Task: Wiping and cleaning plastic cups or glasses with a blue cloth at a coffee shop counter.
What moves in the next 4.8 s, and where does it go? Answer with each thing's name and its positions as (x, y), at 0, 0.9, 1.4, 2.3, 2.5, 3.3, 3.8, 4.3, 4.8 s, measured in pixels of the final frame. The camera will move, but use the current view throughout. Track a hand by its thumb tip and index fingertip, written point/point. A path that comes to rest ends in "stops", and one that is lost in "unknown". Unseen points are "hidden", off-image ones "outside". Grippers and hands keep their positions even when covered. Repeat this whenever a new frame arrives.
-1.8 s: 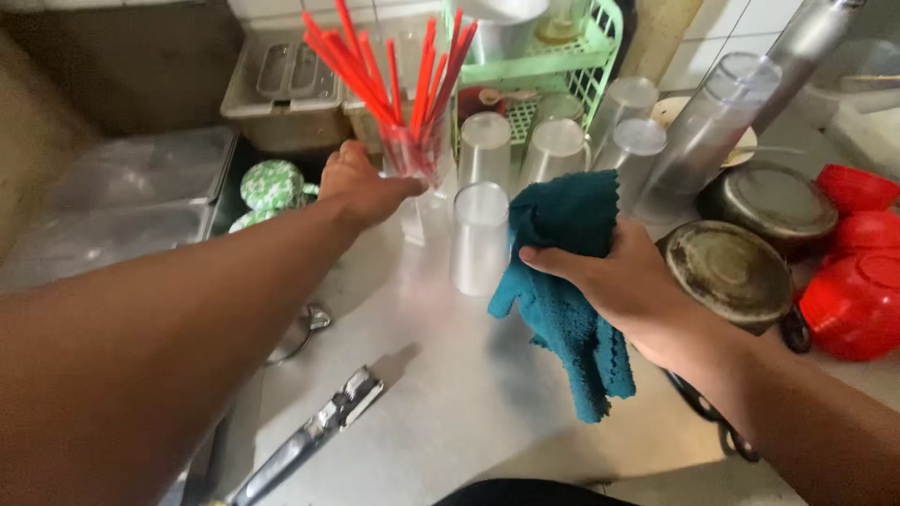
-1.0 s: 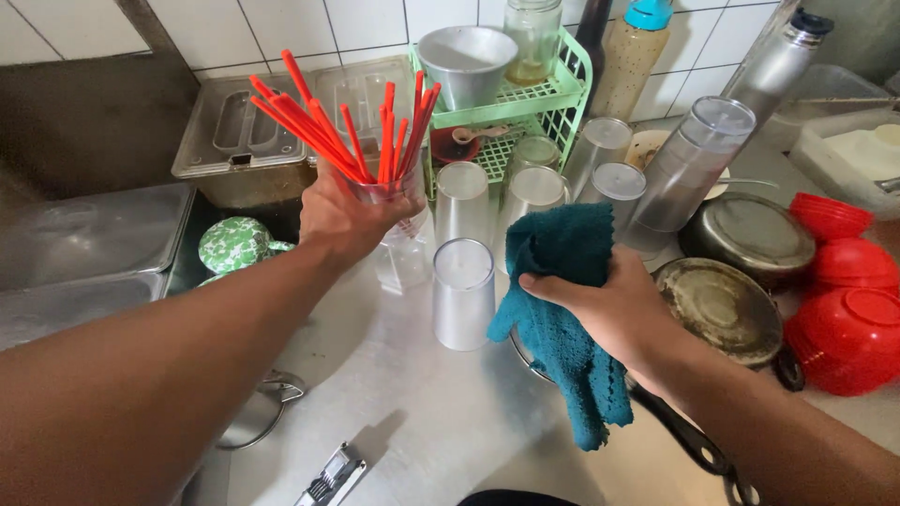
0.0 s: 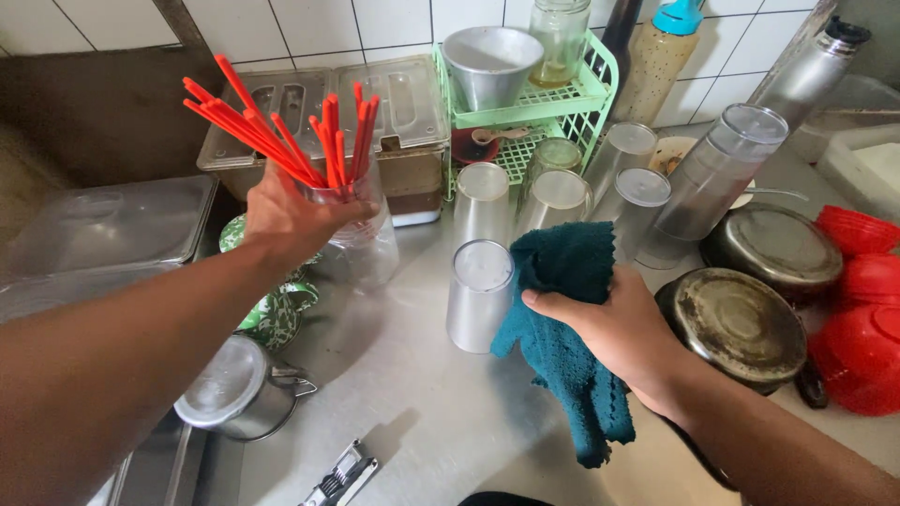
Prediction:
teal cleaning cloth: (565, 335) (599, 326) (634, 366) (493, 239) (471, 243) (728, 314) (722, 360) (611, 394) (571, 412)
clear plastic tumbler: (480, 295) (480, 295) (480, 295) (474, 293) (470, 236) (619, 317) (598, 374) (529, 443) (435, 357)
clear plastic container of red straws: (352, 214) (364, 296) (464, 365) (437, 372) (427, 370) (459, 275) (483, 248) (484, 261) (484, 261)
left hand: (372, 212)/(317, 168) (399, 300)/(332, 244) (504, 404)/(452, 349) (475, 413)/(402, 313) (464, 419)/(387, 314) (487, 280)/(415, 209) (486, 274)/(404, 204) (570, 472)/(489, 358) (427, 322)/(429, 323)
right hand: (526, 292)/(531, 294) (562, 293)/(563, 281) (605, 324)/(599, 298) (460, 309)/(462, 225) (458, 314)/(469, 242) (664, 279)/(681, 263) (650, 330)/(659, 302) (548, 383)/(534, 339) (592, 337)/(544, 356)

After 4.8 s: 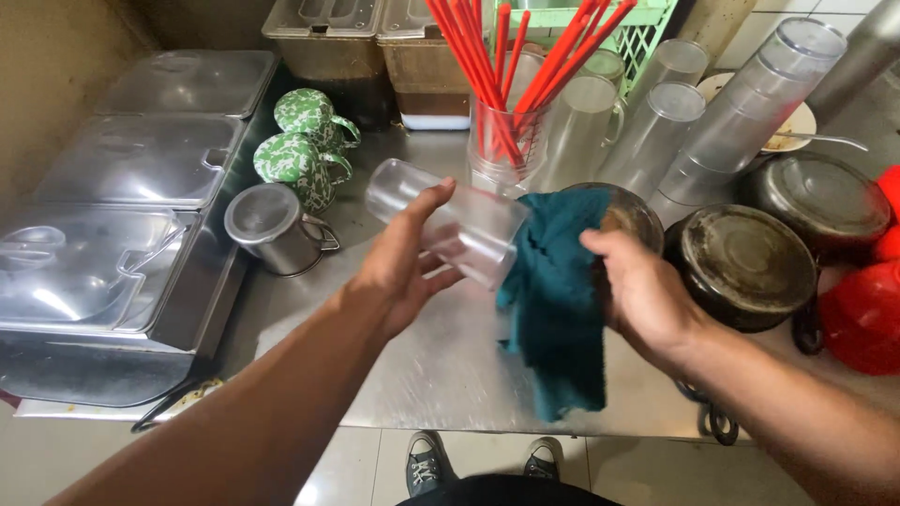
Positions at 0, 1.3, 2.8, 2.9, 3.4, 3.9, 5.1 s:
teal cleaning cloth: (557, 295) (558, 308) (592, 351) (600, 352) (639, 326) (647, 333) (594, 351)
clear plastic tumbler: (447, 222) (421, 238) (558, 294) (578, 288) (607, 272) (642, 266) (536, 266)
left hand: (446, 191)/(452, 209) (443, 208)/(437, 225) (584, 280)/(543, 250) (601, 280)/(555, 248) (636, 269)/(556, 213) (661, 286)/(579, 202) (554, 247)/(417, 242)
right hand: (591, 231)/(545, 246) (568, 253)/(558, 238) (642, 235)/(567, 246) (662, 234)/(580, 241) (692, 196)/(607, 213) (693, 203)/(602, 230) (587, 249)/(549, 258)

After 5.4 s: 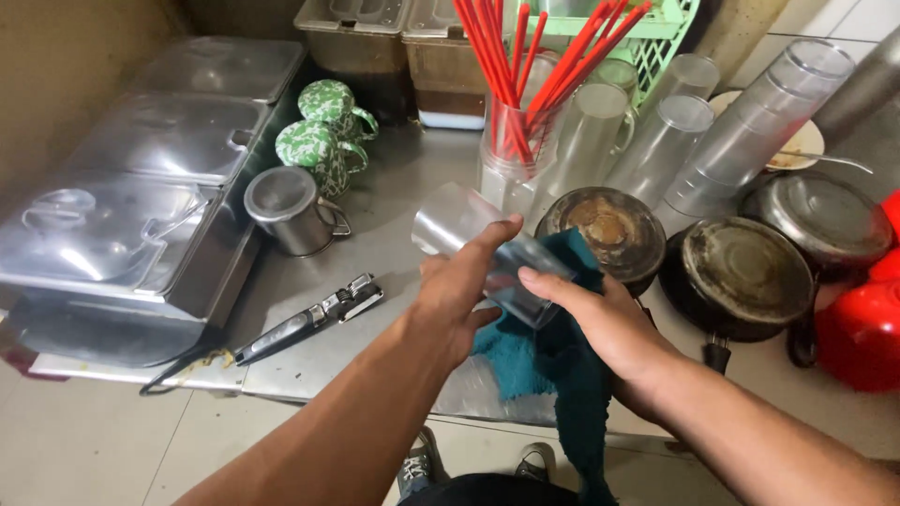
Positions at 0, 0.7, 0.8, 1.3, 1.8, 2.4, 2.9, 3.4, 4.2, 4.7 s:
teal cleaning cloth: (565, 354) (531, 310) (514, 312) (534, 311) (547, 320) (585, 332) (603, 330) (602, 337) (571, 316) (517, 321)
clear plastic tumbler: (492, 256) (472, 270) (464, 265) (467, 271) (476, 276) (507, 283) (526, 283) (519, 302) (497, 276) (495, 250)
left hand: (512, 219)/(485, 244) (497, 299)/(474, 221) (489, 296)/(472, 219) (465, 309)/(472, 229) (473, 293)/(488, 255) (507, 317)/(508, 248) (529, 332)/(535, 254) (531, 294)/(518, 310) (504, 285)/(495, 260) (500, 227)/(474, 238)
right hand: (532, 268)/(527, 272) (532, 210)/(522, 225) (521, 218)/(488, 254) (530, 249)/(534, 247) (546, 247)/(524, 278) (570, 276)/(553, 269) (575, 284)/(568, 285) (568, 298)/(549, 271) (554, 256)/(539, 266) (574, 207)/(508, 225)

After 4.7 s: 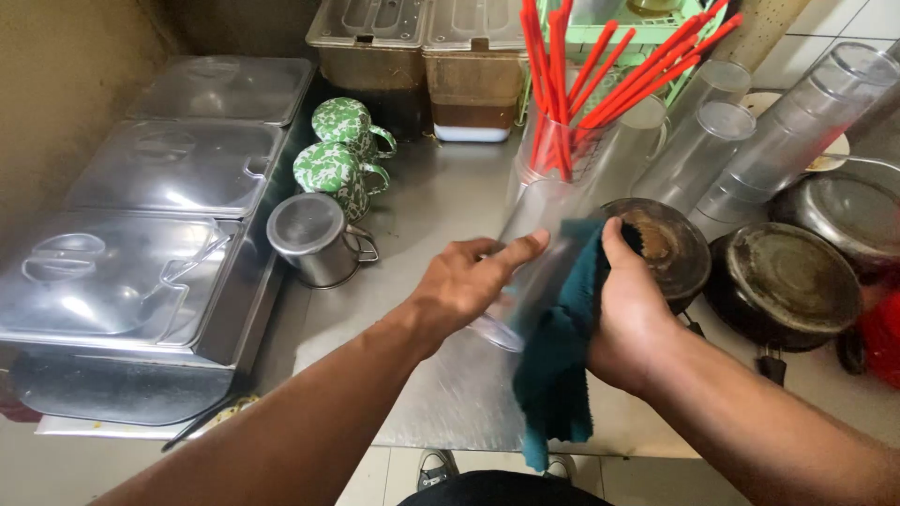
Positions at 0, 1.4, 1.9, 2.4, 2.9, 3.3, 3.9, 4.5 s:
teal cleaning cloth: (562, 337) (597, 335) (595, 320) (614, 333) (653, 337) (647, 347) (658, 333) (625, 327)
clear plastic tumbler: (532, 267) (555, 309) (558, 313) (585, 290) (620, 298) (616, 294) (602, 283) (575, 275)
left hand: (543, 245)/(502, 254) (553, 242)/(539, 303) (572, 249)/(534, 288) (573, 217)/(553, 254) (593, 225)/(572, 264) (611, 234)/(557, 264) (612, 245)/(552, 265) (564, 241)/(539, 270)
right hand: (611, 218)/(543, 240) (621, 242)/(555, 275) (615, 242)/(600, 248) (659, 260)/(608, 261) (695, 250)/(621, 275) (662, 271)/(634, 270) (657, 250)/(627, 261) (613, 244)/(594, 257)

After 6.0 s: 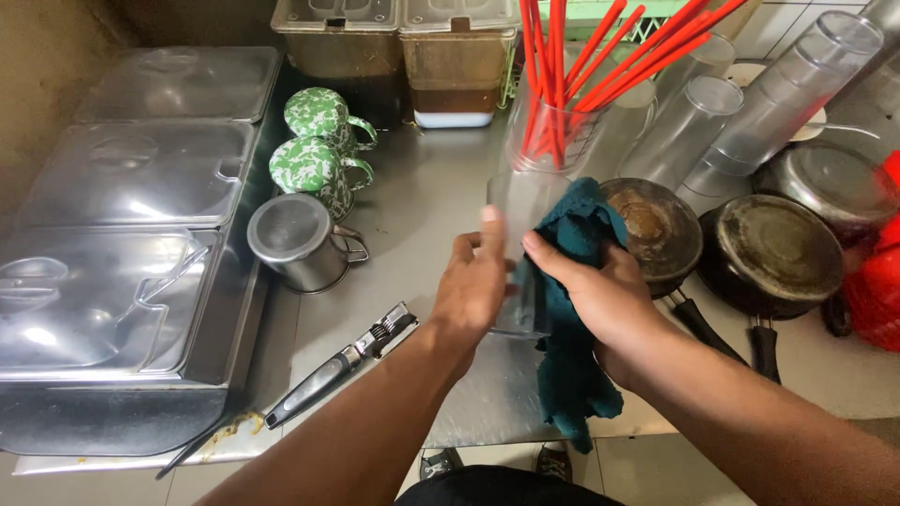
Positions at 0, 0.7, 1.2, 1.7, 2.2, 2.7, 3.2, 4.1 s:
teal cleaning cloth: (568, 312) (585, 325) (601, 323) (616, 319) (622, 314) (628, 306) (607, 319) (578, 316)
clear plastic tumbler: (523, 256) (537, 272) (545, 281) (559, 295) (558, 288) (564, 274) (553, 272) (525, 268)
left hand: (496, 214)/(492, 241) (543, 233)/(494, 245) (536, 245)/(516, 266) (546, 254)/(526, 279) (531, 248)/(530, 283) (537, 226)/(520, 268) (555, 248)/(499, 269) (520, 246)/(488, 259)
right hand: (532, 239)/(540, 243) (552, 265)/(555, 267) (565, 266)/(559, 273) (578, 272)/(562, 280) (580, 260)/(569, 280) (608, 245)/(589, 261) (583, 256)/(572, 271) (553, 226)/(532, 254)

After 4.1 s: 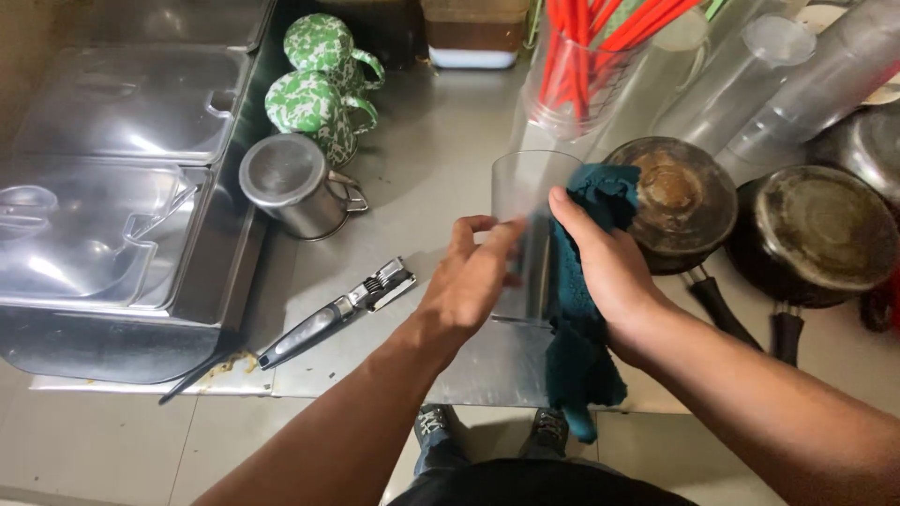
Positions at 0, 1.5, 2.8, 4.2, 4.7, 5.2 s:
teal cleaning cloth: (579, 295) (574, 334) (610, 336) (568, 330) (574, 330) (601, 326)
clear plastic tumbler: (529, 239) (525, 286) (544, 300) (518, 294) (519, 285) (547, 292)
left hand: (522, 215)/(493, 225) (524, 231)/(513, 255) (514, 250)/(503, 264) (513, 242)/(497, 270) (522, 226)/(506, 292) (554, 245)/(529, 278)
right hand: (562, 195)/(539, 223) (546, 261)/(530, 268) (593, 257)/(573, 272) (553, 244)/(534, 257) (560, 248)/(543, 255) (586, 242)/(563, 252)

